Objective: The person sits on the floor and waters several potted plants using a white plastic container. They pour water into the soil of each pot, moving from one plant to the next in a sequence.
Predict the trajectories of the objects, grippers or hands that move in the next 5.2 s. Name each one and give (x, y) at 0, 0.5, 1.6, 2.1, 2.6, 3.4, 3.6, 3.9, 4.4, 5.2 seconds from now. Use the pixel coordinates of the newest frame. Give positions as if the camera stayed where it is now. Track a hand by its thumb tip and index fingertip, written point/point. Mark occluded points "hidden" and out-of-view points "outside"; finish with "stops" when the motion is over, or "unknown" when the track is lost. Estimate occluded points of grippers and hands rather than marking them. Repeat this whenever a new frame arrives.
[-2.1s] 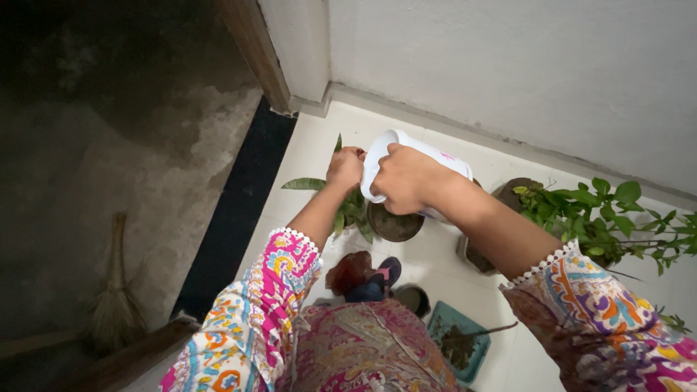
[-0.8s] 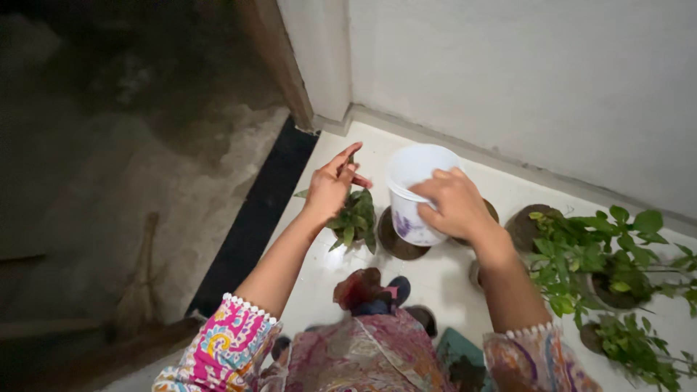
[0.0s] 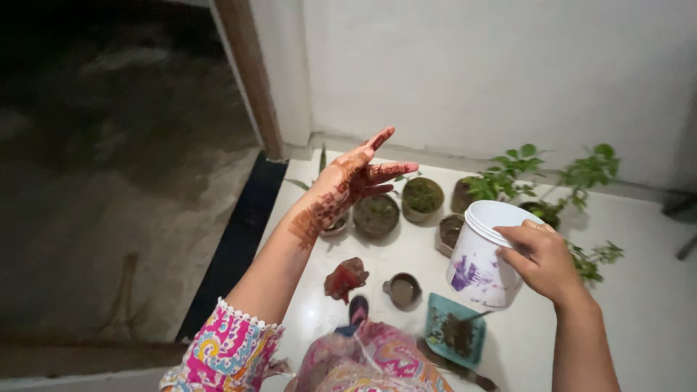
white plastic container: (491, 257) (578, 300) outside outside outside outside outside outside outside outside
left hand: (372, 141)/(396, 128) (460, 202)/(467, 184) (683, 264)/outside (689, 298)/outside (648, 258)/outside (651, 248)/(655, 234) (639, 235)/(652, 230) (604, 241)/(584, 222) (552, 269)/(536, 252) (514, 284)/(512, 277)
right hand: (503, 249)/(499, 230) (591, 309)/(579, 282) outside outside outside outside outside outside outside outside

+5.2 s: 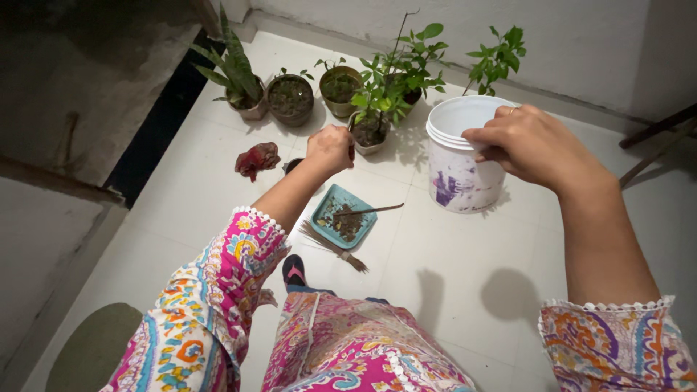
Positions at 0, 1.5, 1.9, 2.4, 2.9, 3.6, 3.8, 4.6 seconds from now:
white plastic container: (468, 155) (426, 155) (418, 122) (430, 78) (466, 17) (464, 3) (465, 0) outside
left hand: (349, 166)/(348, 159) (348, 142)/(367, 112) (423, 174)/(375, 53) (435, 129)/(442, 28) (473, 66)/outside (476, 39)/outside (472, 34)/outside (488, 34)/outside
right hand: (484, 157)/(467, 139) (441, 156)/(422, 143) (439, 146)/(428, 139) (443, 130)/(429, 110) (448, 47)/(438, 43) outside outside (539, 10)/(548, 7)

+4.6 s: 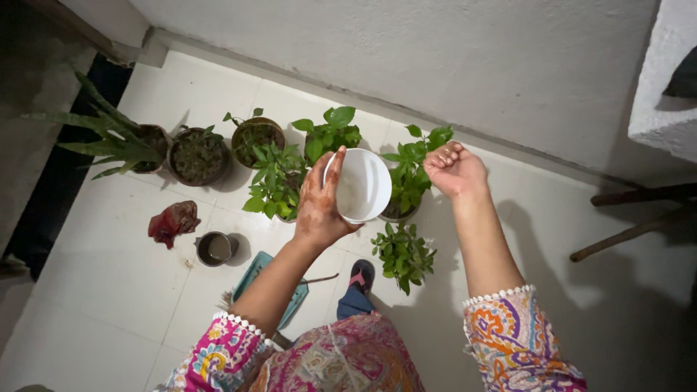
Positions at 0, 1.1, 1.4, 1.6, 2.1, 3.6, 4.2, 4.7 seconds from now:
white plastic container: (351, 186) (391, 188) (379, 191) (368, 191) (375, 205) (360, 210) (395, 223) (358, 207)
left hand: (363, 224)/(339, 148) (404, 225)/(415, 163) (387, 222)/(397, 162) (378, 222)/(381, 162) (390, 232)/(386, 174) (375, 228)/(347, 185) (418, 240)/(386, 192) (382, 224)/(361, 170)
right hand: (450, 146)/(458, 151) (433, 175)/(442, 190) (442, 220)/(439, 234) (419, 244)/(415, 242) (448, 209)/(438, 201) (433, 199)/(435, 211) (392, 216)/(391, 218) (368, 168)/(365, 172)

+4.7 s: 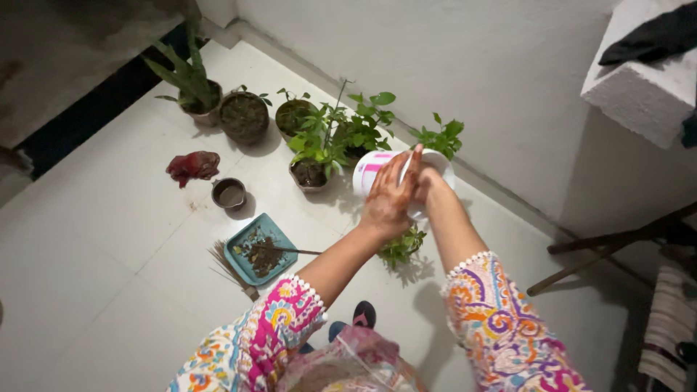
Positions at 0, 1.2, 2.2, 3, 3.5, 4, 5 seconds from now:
white plastic container: (401, 182) (240, 99) (174, 102) (152, 119) (115, 148) (110, 152) (339, 108)
left hand: (411, 206)/(418, 148) (268, 129)/(205, 77) (213, 121)/(132, 78) (178, 151)/(138, 93) (146, 159)/(70, 139) (144, 164)/(61, 144) (348, 133)/(353, 75)
right hand: (398, 173)/(394, 175) (353, 71)/(358, 71) (376, 77)/(359, 71) (166, 121)/(174, 132) (184, 149)/(202, 157) (229, 162)/(235, 173) (358, 89)/(345, 99)

